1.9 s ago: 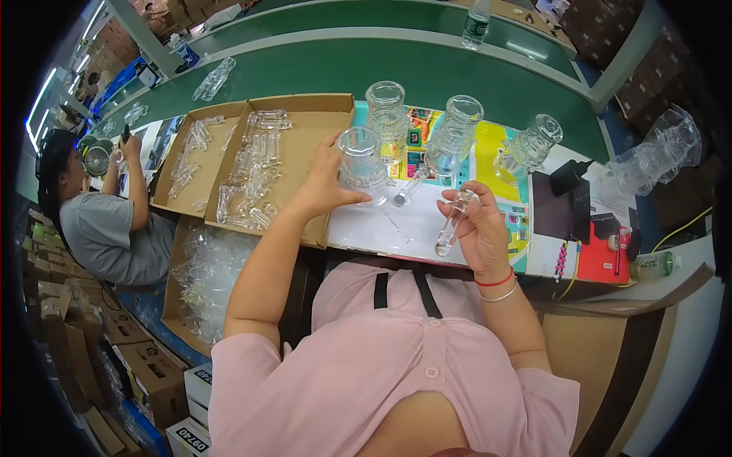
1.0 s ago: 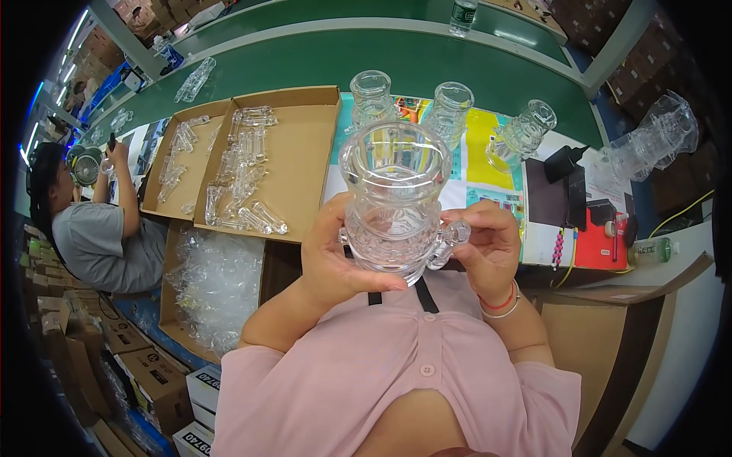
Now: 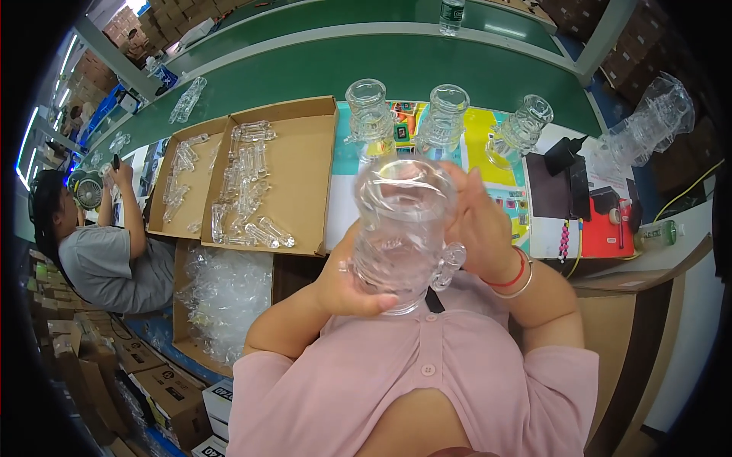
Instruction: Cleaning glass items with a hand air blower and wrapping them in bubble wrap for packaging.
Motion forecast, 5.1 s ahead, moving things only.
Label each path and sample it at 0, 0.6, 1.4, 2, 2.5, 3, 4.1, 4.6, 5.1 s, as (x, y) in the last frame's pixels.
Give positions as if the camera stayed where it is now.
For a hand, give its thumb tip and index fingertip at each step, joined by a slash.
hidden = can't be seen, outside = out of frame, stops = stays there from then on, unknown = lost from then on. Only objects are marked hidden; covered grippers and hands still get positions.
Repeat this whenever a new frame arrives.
large clear glass figurine body: (398, 238) (418, 241) (366, 199) (333, 227) (338, 226) (345, 234) (389, 292) (413, 284) (338, 229)
small clear glass arm piece: (404, 176) (404, 176) (404, 176) (402, 189) (410, 210) (419, 232) hidden hidden (418, 216)
left hand: (391, 307)/(395, 217) (406, 325)/(424, 243) (361, 291)/(322, 203) (328, 251)/(315, 195) (350, 262)/(329, 199) (363, 283)/(343, 199) (384, 329)/(393, 252) (402, 327)/(413, 263) (312, 275)/(336, 177)
right hand: (482, 182)/(420, 173) (438, 234)/(409, 210) (391, 269)/(407, 201) (418, 185)/(402, 168) (421, 222)/(414, 201) (423, 264)/(416, 224) (455, 255)/(368, 230) (439, 250)/(392, 249) (443, 235)/(425, 203)

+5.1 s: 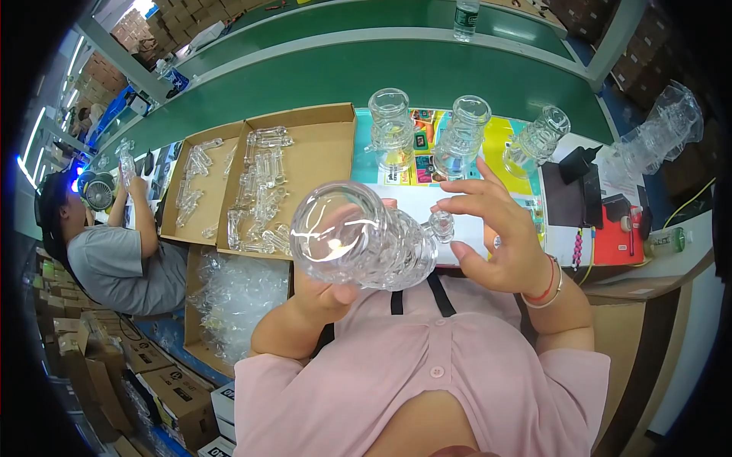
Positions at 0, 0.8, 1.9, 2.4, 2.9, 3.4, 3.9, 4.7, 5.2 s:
large clear glass figurine body: (366, 240) (397, 229) (416, 238) (413, 244) (417, 251) (425, 255) (436, 308) (393, 245) (388, 238)
small clear glass arm piece: hidden (367, 273) (369, 290) (366, 299) (373, 304) (381, 308) hidden hidden (370, 292)
small clear glass arm piece: (441, 226) (451, 225) (470, 265) (470, 271) (474, 284) (482, 288) (452, 232) (459, 250) (453, 250)
left hand: (343, 287)/(361, 187) (335, 261)/(384, 190) (336, 194)/(415, 190) (320, 219)/(409, 201) (367, 235)/(415, 200) (398, 232)/(422, 202) (427, 322)/(431, 270) (393, 291)/(386, 210) (373, 266)/(375, 198)
right hand: (465, 244)/(449, 213) (460, 233)/(455, 210) (472, 216)/(467, 233) (478, 223)/(468, 243) (491, 234)/(475, 254) (500, 229)/(478, 255) (473, 256)/(467, 239) (469, 228)/(461, 230) (465, 220)/(456, 227)

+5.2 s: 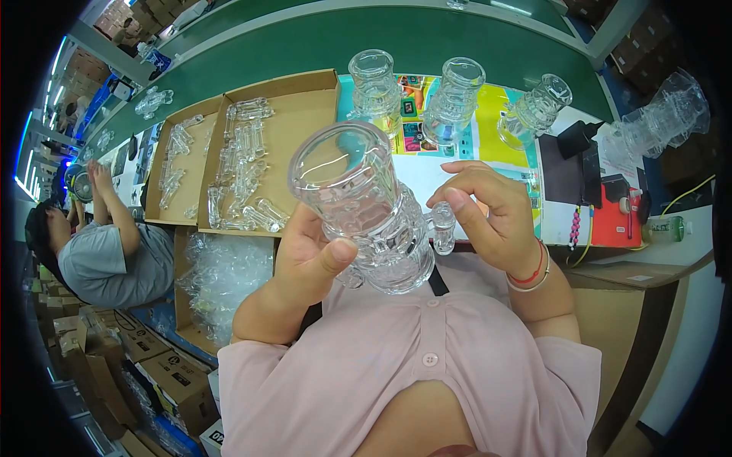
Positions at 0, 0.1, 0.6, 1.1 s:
large clear glass figurine body: (368, 214) (372, 211) (465, 223) (406, 170)
small clear glass arm piece: (349, 275) (351, 272) (363, 256) (376, 238)
small clear glass arm piece: (443, 227) (437, 229) (455, 211) (473, 193)
left hand: (349, 247)/(356, 169) (360, 243)/(362, 166) (468, 238)/(465, 199) (402, 194)/(381, 112)
right hand: (456, 193)/(447, 201) (461, 188)/(452, 197) (603, 160)/(583, 157) (511, 196)/(506, 173)

